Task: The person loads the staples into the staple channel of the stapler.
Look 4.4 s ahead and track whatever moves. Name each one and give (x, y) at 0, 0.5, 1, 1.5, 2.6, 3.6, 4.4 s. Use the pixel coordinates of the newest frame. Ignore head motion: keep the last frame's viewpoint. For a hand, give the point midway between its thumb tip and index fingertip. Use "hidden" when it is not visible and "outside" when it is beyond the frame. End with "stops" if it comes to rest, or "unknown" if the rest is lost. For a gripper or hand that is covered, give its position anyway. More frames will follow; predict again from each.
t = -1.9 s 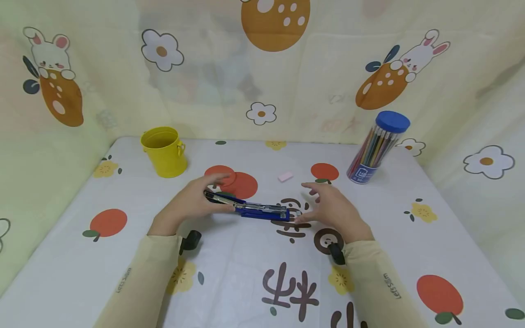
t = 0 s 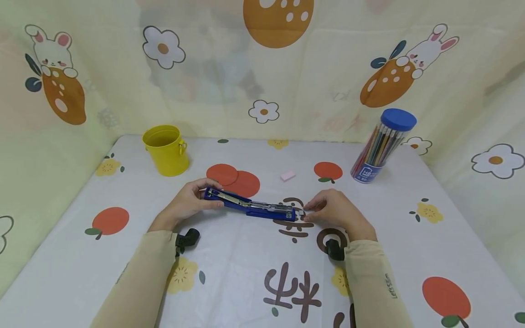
right hand: (312, 212) (312, 213) (309, 213) (308, 212) (296, 205) (293, 209) (292, 210)

